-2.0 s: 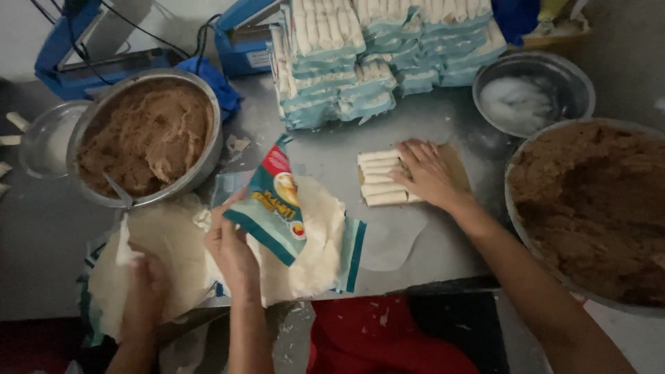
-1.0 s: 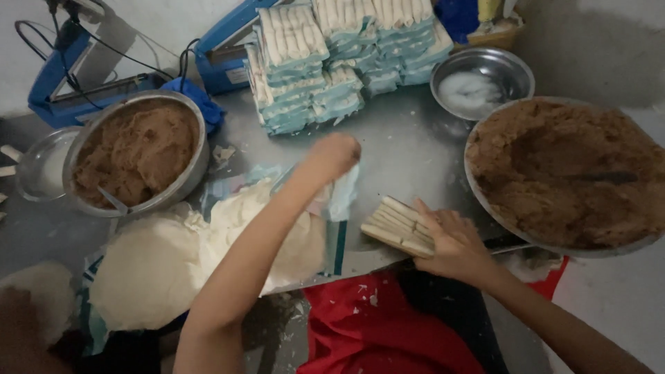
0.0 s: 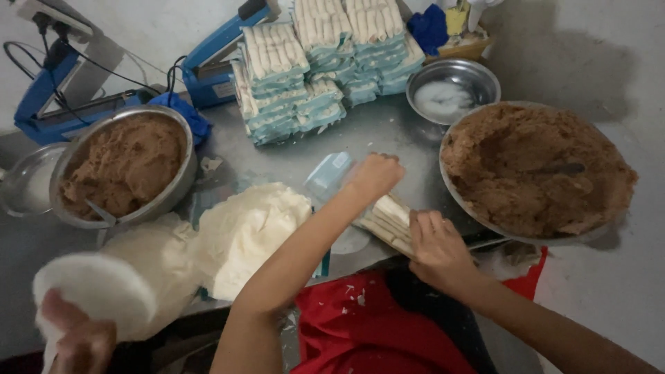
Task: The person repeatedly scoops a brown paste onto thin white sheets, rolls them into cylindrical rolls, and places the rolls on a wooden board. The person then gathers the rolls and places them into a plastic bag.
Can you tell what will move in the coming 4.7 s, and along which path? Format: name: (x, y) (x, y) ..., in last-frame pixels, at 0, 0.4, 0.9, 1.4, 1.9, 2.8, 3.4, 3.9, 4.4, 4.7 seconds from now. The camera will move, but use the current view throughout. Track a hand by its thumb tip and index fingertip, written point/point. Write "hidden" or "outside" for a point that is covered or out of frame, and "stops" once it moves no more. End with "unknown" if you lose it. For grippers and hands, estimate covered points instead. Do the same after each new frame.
teal printed plastic bag: (335, 181) (355, 173) (356, 177) (359, 173) (362, 172) (358, 183) (357, 171) (356, 179) (360, 179) (338, 147)
bunch of white rolls: (391, 220) (402, 214) (396, 200) (389, 190) (373, 179) (361, 183) (357, 173) (355, 180) (359, 181) (339, 153)
wooden board: (399, 235) (406, 230) (405, 221) (404, 212) (403, 214) (401, 217) (349, 133) (357, 151) (409, 67) (386, 235)
left hand: (389, 172)/(390, 176) (379, 197)/(382, 191) (386, 198)/(394, 184) (389, 202)/(399, 189) (395, 195)/(398, 191) (388, 199)/(395, 187) (329, 132)/(319, 103) (328, 186)/(299, 133) (363, 182)/(370, 146) (334, 122)/(328, 126)
right hand: (416, 249)/(414, 219) (411, 253)/(428, 215) (398, 240)/(418, 192) (399, 226)/(420, 177) (387, 215)/(405, 163) (397, 228)/(408, 221) (364, 140)/(364, 141) (348, 140)/(349, 142) (514, 71)/(501, 45) (411, 180)/(402, 184)

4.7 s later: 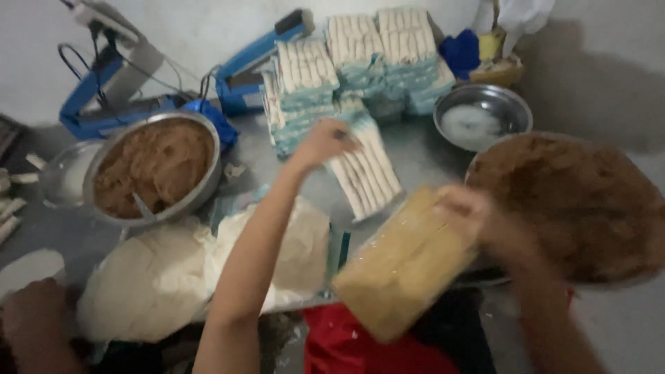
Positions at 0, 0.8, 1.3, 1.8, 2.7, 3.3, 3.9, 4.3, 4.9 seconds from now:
teal printed plastic bag: (364, 168) (320, 48) (353, 44) (364, 53) stops
bunch of white rolls: (365, 175) (325, 42) (356, 41) (362, 48) stops
wooden board: (407, 264) (388, 222) (389, 216) (388, 231) (405, 204) (403, 201) (332, 158) stops
thin white wrapper sheet: (281, 249) (281, 249) (281, 249) (281, 249) (281, 249) (281, 249) (289, 249) (278, 248) (259, 227)
left hand: (362, 143)/(356, 147) (322, 29)/(311, 4) (353, 24)/(356, 28) (445, 139)/(458, 129) (262, 204)/(257, 195) (266, 205)/(256, 189) (265, 223)/(268, 217) (241, 211)/(244, 202) (247, 192)/(254, 198)
right hand: (437, 209)/(427, 212) (419, 223)/(419, 206) (419, 227)/(416, 213) (420, 228)/(418, 216) (404, 235)/(402, 229) (384, 233)/(374, 213) (315, 180)/(308, 178) (307, 207)/(303, 206) (275, 214)/(273, 202)

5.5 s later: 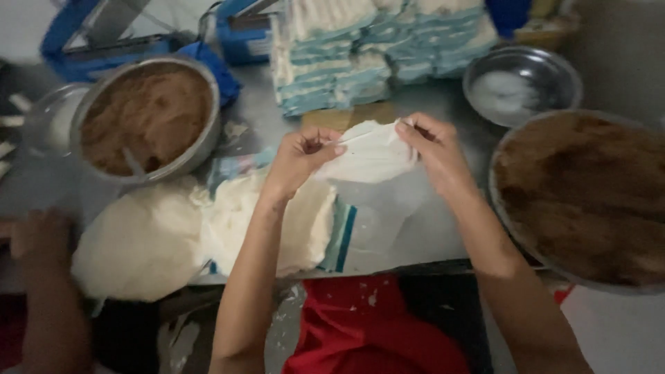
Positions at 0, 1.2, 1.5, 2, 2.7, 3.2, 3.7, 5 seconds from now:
thin white wrapper sheet: (369, 153) (415, 224) (415, 230) (400, 218) (412, 219) (422, 225) stops
metal fork: (644, 221) (644, 221) (644, 221) (644, 221) (644, 221) (644, 221) hidden (445, 256)
left hand: (344, 152)/(342, 138) (391, 242)/(392, 239) (374, 245)/(377, 240) (307, 151)/(315, 146) (426, 256)/(426, 251) (413, 260)/(424, 253) (404, 263)/(414, 255) (426, 255)/(427, 256)
right hand: (398, 124)/(396, 133) (448, 166)/(460, 151) (461, 134)/(477, 137) (399, 220)/(420, 183) (433, 267)/(431, 233) (478, 271)/(468, 252) (617, 208)/(618, 228) (468, 264)/(463, 266)

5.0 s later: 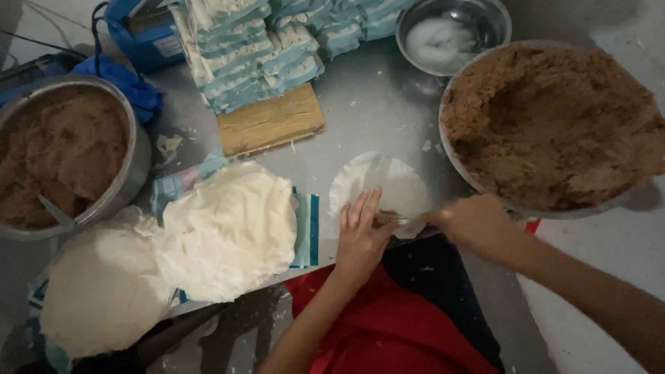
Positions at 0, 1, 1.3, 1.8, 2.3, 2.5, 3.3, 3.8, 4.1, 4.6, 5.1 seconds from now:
thin white wrapper sheet: (379, 193) (376, 184) (372, 182) (375, 179) (375, 177) (377, 176) (368, 171) (365, 167) (362, 154) (371, 143) (391, 223)
metal fork: (414, 219) (560, 118) stops
left hand: (394, 224)/(394, 225) (380, 206)/(378, 194) (380, 214)/(379, 206) (360, 201)/(363, 194) (376, 200)/(376, 194) (373, 193)/(373, 193) (363, 175)/(366, 171) (363, 166)/(360, 168) (359, 157)/(357, 158) (350, 180)/(345, 163) (347, 209)/(351, 197)
right hand: (435, 222)/(432, 225) (402, 187)/(397, 190) (385, 213)/(382, 208) (401, 200)/(396, 193) (391, 201)/(385, 198) (398, 191)/(387, 194) (375, 184)/(369, 178) (378, 172)/(367, 166) (378, 168)/(365, 158) (375, 170)/(356, 151) (383, 251)/(371, 231)

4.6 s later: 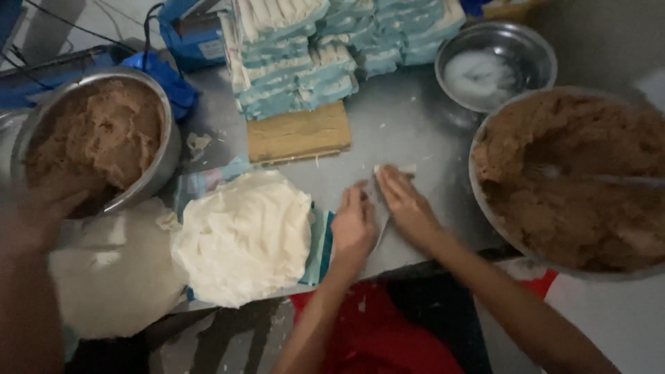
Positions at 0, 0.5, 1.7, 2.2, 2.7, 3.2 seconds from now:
thin white wrapper sheet: (395, 169) (406, 254) (394, 114) stops
thin white wrapper sheet: (244, 238) (244, 238) (256, 233) (346, 209) (419, 202) (426, 235)
left hand: (369, 203)/(366, 185) (364, 235)/(369, 223) (251, 183)/(249, 180) (295, 197)/(294, 193) (340, 238)/(343, 226) (370, 247)/(345, 182)
right hand: (395, 195)/(379, 174) (394, 279)/(384, 257) (277, 195)/(276, 190) (388, 184)/(382, 190) (471, 144)/(466, 145) (423, 187)/(417, 202)

